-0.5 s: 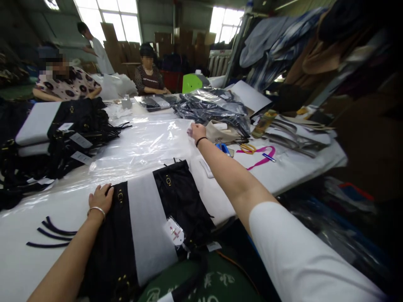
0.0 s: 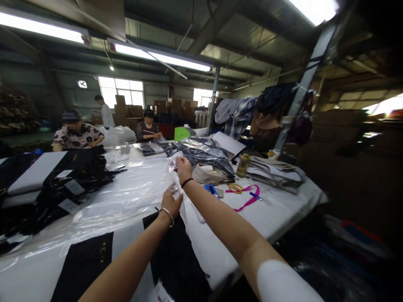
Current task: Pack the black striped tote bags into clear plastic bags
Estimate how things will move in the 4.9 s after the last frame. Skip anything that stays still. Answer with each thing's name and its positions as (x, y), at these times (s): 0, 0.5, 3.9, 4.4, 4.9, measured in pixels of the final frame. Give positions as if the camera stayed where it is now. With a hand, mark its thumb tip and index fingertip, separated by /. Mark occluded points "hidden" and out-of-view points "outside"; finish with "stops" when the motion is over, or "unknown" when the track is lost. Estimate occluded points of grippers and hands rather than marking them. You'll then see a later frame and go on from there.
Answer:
clear plastic bag: (142, 189) (151, 191) hidden hidden outside
left hand: (183, 194)/(177, 185) (156, 210)/(147, 217) unknown
right hand: (177, 156)/(176, 158) (169, 211)/(167, 199) unknown

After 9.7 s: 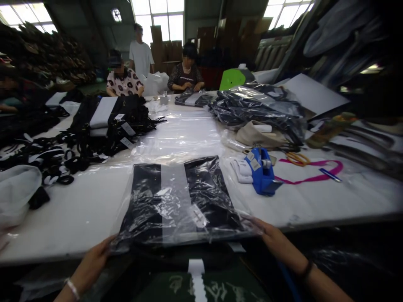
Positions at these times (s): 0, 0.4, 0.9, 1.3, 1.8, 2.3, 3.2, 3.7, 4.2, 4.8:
black tote bag with gray stripe: (178, 204) (178, 202) (182, 193) (181, 190) (195, 161) (177, 178) (177, 175) (175, 175) (178, 177) (176, 174)
clear plastic bag: (179, 197) (179, 192) (181, 185) (181, 183) (201, 149) (179, 170) (178, 168) (175, 170) (178, 172) (176, 169)
left hand: (120, 241)/(123, 235) (132, 222)/(138, 216) (149, 232)/(154, 205) (202, 212)/(210, 203) (185, 157)/(189, 149) (194, 196)/(202, 188) (205, 177)/(209, 172) (196, 178)/(201, 172) (199, 177)/(205, 172) (199, 175)/(206, 171)
right hand: (246, 225)/(239, 217) (240, 203)/(234, 199) (247, 206)/(242, 195) (242, 205)/(238, 199) (233, 187)/(228, 182) (245, 222)/(236, 216) (199, 175)/(196, 167) (188, 187)/(189, 177) unknown

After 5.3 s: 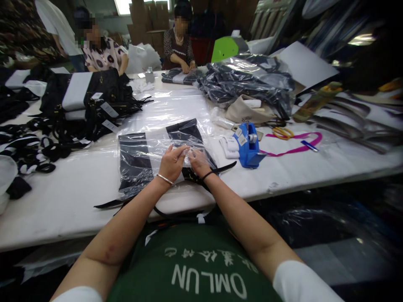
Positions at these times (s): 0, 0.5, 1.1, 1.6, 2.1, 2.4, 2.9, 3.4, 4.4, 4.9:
black tote bag with gray stripe: (161, 155) (162, 159) (166, 159) (164, 155) (159, 151) (152, 149) (151, 151) (150, 150) (153, 148) (155, 148)
clear plastic bag: (161, 152) (161, 154) (162, 155) (160, 156) (156, 156) (148, 159) (151, 158) (150, 156) (165, 164) (169, 164)
left hand: (185, 152)/(190, 147) (154, 192)/(148, 174) (113, 191)/(118, 189) (102, 231)/(106, 210) (115, 215)/(116, 211) (97, 223)/(103, 223) (186, 181)/(191, 176) (190, 170)/(192, 159) (187, 168)/(189, 160) (176, 167)/(181, 160)
right hand: (188, 156)/(187, 156) (177, 171)/(175, 160) (137, 194)/(125, 180) (126, 171)/(116, 164) (167, 172)/(159, 166) (163, 165)/(158, 156) (202, 176)/(214, 163) (197, 166)/(204, 149) (248, 191)/(241, 182) (258, 196)/(254, 186)

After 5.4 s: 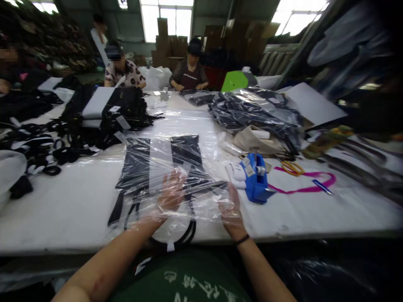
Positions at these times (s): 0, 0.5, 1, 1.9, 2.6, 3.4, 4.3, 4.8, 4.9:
black tote bag with gray stripe: (161, 166) (163, 175) (163, 175) (165, 177) (165, 181) (164, 175) (163, 180) stops
clear plastic bag: (171, 180) (171, 192) (170, 207) (166, 201) (166, 184) (168, 204) (163, 200) (165, 202) (167, 206)

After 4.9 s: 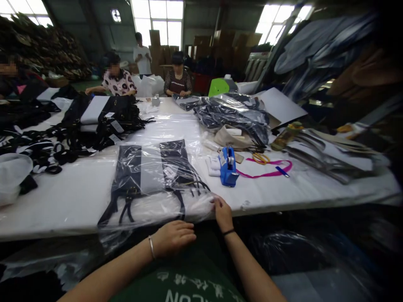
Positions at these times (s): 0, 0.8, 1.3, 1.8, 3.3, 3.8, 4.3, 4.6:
clear plastic bag: (154, 188) (155, 181) (151, 191) (152, 186) (150, 186) (148, 186) (146, 186) (155, 187)
left hand: (185, 235)/(198, 232) (184, 180)/(188, 173) (111, 238)/(109, 221) (86, 227)/(89, 213) (85, 250)/(89, 233) unknown
right hand: (214, 198)/(211, 194) (212, 212)/(212, 204) (166, 242)/(155, 237) (121, 201)/(118, 194) unknown

